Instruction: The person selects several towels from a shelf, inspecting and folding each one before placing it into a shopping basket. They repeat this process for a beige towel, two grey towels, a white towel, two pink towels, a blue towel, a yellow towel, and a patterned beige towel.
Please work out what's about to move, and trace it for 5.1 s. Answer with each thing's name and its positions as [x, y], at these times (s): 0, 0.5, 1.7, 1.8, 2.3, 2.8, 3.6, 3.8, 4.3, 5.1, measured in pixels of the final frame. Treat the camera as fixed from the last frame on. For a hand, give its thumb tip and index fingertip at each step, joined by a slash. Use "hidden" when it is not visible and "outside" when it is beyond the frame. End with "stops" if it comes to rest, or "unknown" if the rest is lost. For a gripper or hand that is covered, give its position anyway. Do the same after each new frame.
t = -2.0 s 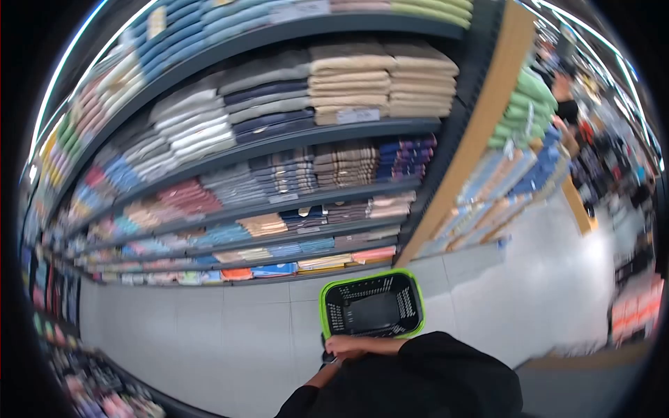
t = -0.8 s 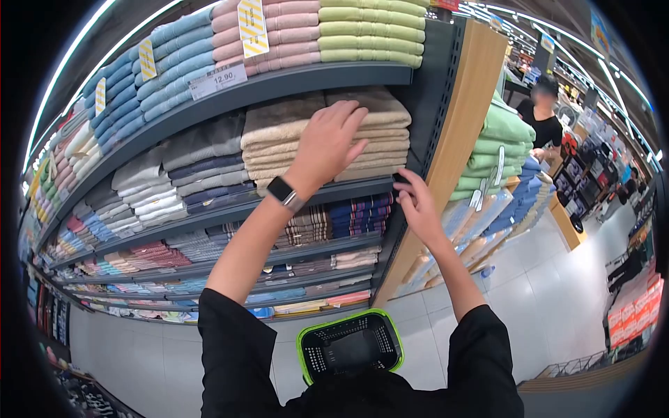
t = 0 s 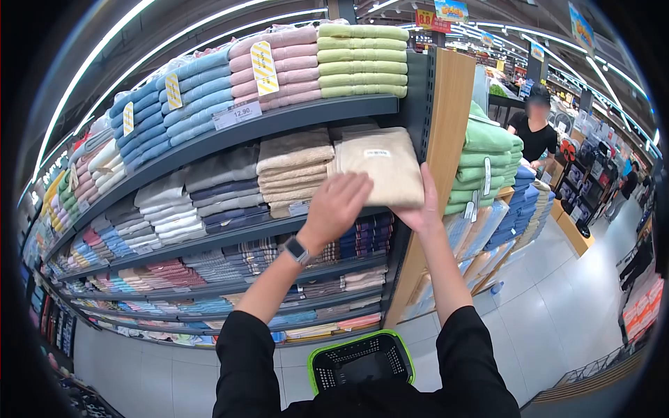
beige towel with barcode label: [378, 167] [350, 279] [290, 345] [290, 348] [317, 389] [391, 403] [379, 362] [377, 367] [372, 370] [372, 370]
left hand: [359, 197]/[369, 182] [334, 247]/[335, 217] [274, 324]/[281, 315] [276, 331]/[281, 324] [291, 381]/[311, 381] [384, 415]/[382, 409] [375, 368]/[374, 368] [373, 373]/[371, 373] [367, 378]/[363, 375] [300, 294]/[300, 287]
right hand: [422, 167]/[395, 163] [377, 283]/[364, 265] [297, 344]/[296, 330] [295, 351]/[294, 335] [321, 388]/[320, 377] [403, 401]/[404, 387] [440, 385]/[441, 384] [438, 390]/[438, 390] [439, 391]/[436, 389] [426, 384]/[423, 384]

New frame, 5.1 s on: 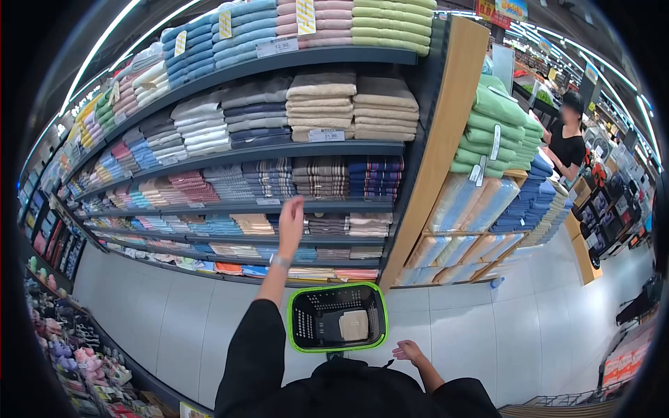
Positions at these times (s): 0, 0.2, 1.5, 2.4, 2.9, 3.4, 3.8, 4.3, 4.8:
plain beige towel: [322, 84] [322, 84] [341, 212] [363, 227] [371, 239] [365, 252] [368, 270] [341, 291] [294, 310]
left hand: [300, 206]/[302, 201] [299, 114]/[298, 100] [308, 202]/[312, 195] [366, 266]/[365, 241] [361, 256]/[358, 242] [362, 252]/[365, 242] [338, 259]/[339, 253] [316, 283]/[321, 281] [284, 319]/[285, 315]
right hand: [399, 343]/[397, 343] [384, 331]/[382, 332] [361, 207]/[356, 199] [383, 232]/[371, 225] [384, 247]/[375, 237] [371, 249]/[368, 241] [389, 260]/[379, 259] [359, 288]/[357, 285] [303, 314]/[307, 305]

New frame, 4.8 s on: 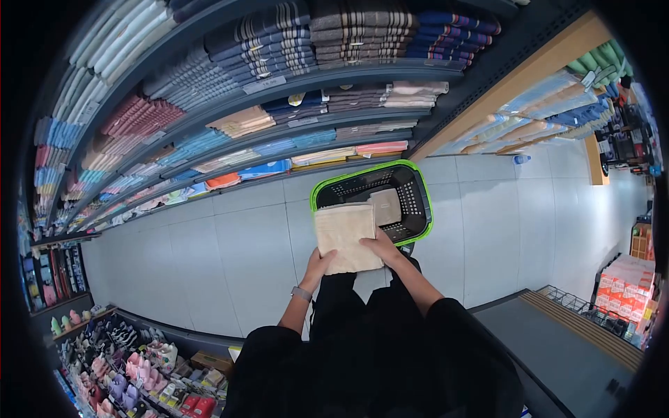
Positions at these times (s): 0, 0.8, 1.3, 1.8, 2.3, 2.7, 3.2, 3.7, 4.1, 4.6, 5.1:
plain beige towel: [347, 237] [352, 212] stops
grey towel: hidden hidden hidden hidden hidden hidden hidden hidden hidden [323, 115] [387, 140]
left hand: [333, 250]/[331, 242] [330, 232]/[317, 223] [321, 223]/[314, 215] [307, 229]/[299, 218] [264, 270]/[265, 274] [246, 211]/[250, 209] unknown
right hand: [361, 241]/[361, 224] [356, 216]/[357, 211] [382, 203]/[381, 199] [416, 234]/[416, 234] [415, 273]/[414, 272] [410, 255]/[411, 254] [422, 245]/[420, 247] [383, 187]/[379, 191] [303, 45]/[268, 36] [374, 122]/[342, 111] [418, 156]/[387, 143]

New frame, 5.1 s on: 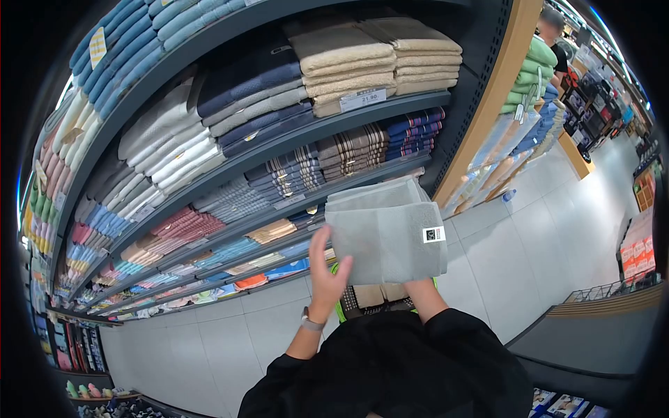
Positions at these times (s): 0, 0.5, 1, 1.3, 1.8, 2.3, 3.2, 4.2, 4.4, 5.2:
grey towel: [385, 232] [367, 248] [346, 250] [345, 261] [336, 264] [333, 277] [383, 311] [398, 282] [390, 286] [391, 288]
left hand: [356, 258]/[341, 234] [331, 263]/[331, 249] [313, 264]/[309, 249] [308, 264]/[301, 244] [296, 267]/[285, 252] [296, 273]/[293, 263] [375, 325]/[372, 298] [346, 390]/[348, 392] [346, 387]/[350, 387] [310, 346]/[312, 347]
right hand: [405, 237]/[385, 233] [401, 239]/[383, 240] [384, 256]/[373, 235] [376, 273]/[367, 248] [361, 260]/[358, 251] [348, 283]/[350, 267] [394, 308]/[391, 296] [405, 282]/[404, 276] [398, 284]/[397, 281] [402, 293]/[401, 296]

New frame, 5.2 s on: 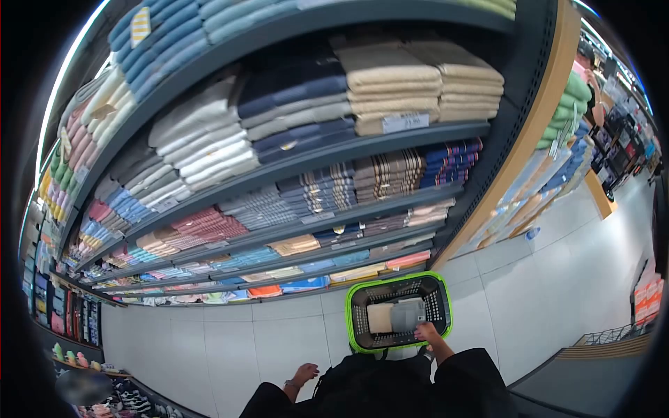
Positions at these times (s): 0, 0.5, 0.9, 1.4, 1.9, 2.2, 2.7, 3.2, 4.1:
white towel: [193, 110] [193, 110] [193, 110] [194, 107] [210, 158] [240, 193] [285, 235] [295, 259] [281, 300]
left hand: [315, 365]/[318, 366] [258, 266]/[264, 265] [192, 136]/[185, 114] [190, 121]/[189, 103] [208, 195]/[207, 170] [208, 240]/[187, 207] [242, 244]/[242, 223] [250, 262]/[248, 239] [269, 276]/[269, 267]
right hand: [418, 324]/[416, 326] [413, 336]/[411, 339] [422, 337]/[423, 338] [407, 323]/[404, 326] [280, 149]/[232, 159] [279, 200]/[271, 185] [339, 260]/[332, 230] [346, 274]/[338, 247] [305, 306]/[298, 286]

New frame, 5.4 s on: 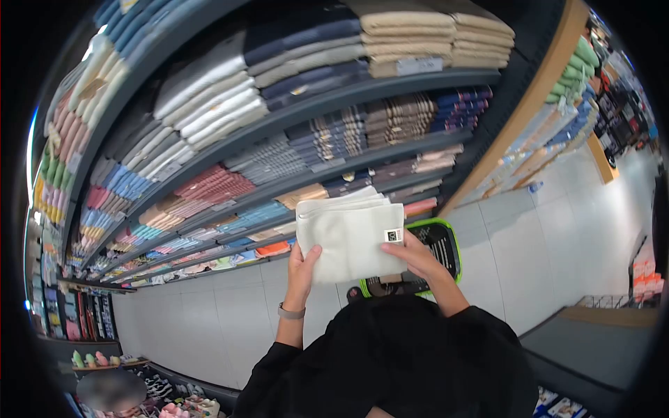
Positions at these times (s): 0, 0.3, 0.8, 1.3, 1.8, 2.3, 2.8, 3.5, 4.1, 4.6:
grey towel: [415, 265] [415, 265] [415, 265] [415, 265] [415, 265] [421, 263] [382, 275] stops
white towel: [350, 236] [397, 232] [409, 264] [412, 259] [393, 262] [400, 261] [396, 265] [355, 274] stops
black shopping basket with green rim: [413, 261] [413, 261] [413, 261] [413, 261] [413, 261] [413, 261] [413, 261] [368, 271] [320, 300] [320, 300]
left hand: [319, 248]/[314, 233] [354, 258]/[344, 244] [375, 279]/[372, 270] [353, 306]/[347, 304] [370, 275]/[361, 267] [373, 274]/[365, 266] [373, 274]/[364, 266] [326, 288]/[318, 280] [303, 323]/[301, 318] [290, 298]/[289, 294]
right hand: [384, 245]/[379, 227] [408, 243]/[407, 227] [422, 271]/[420, 265] [418, 265]/[419, 260] [396, 266]/[397, 263] [426, 259]/[428, 255] [406, 269]/[405, 266] [425, 278]/[422, 277] [420, 317]/[419, 317] [398, 300]/[398, 301]

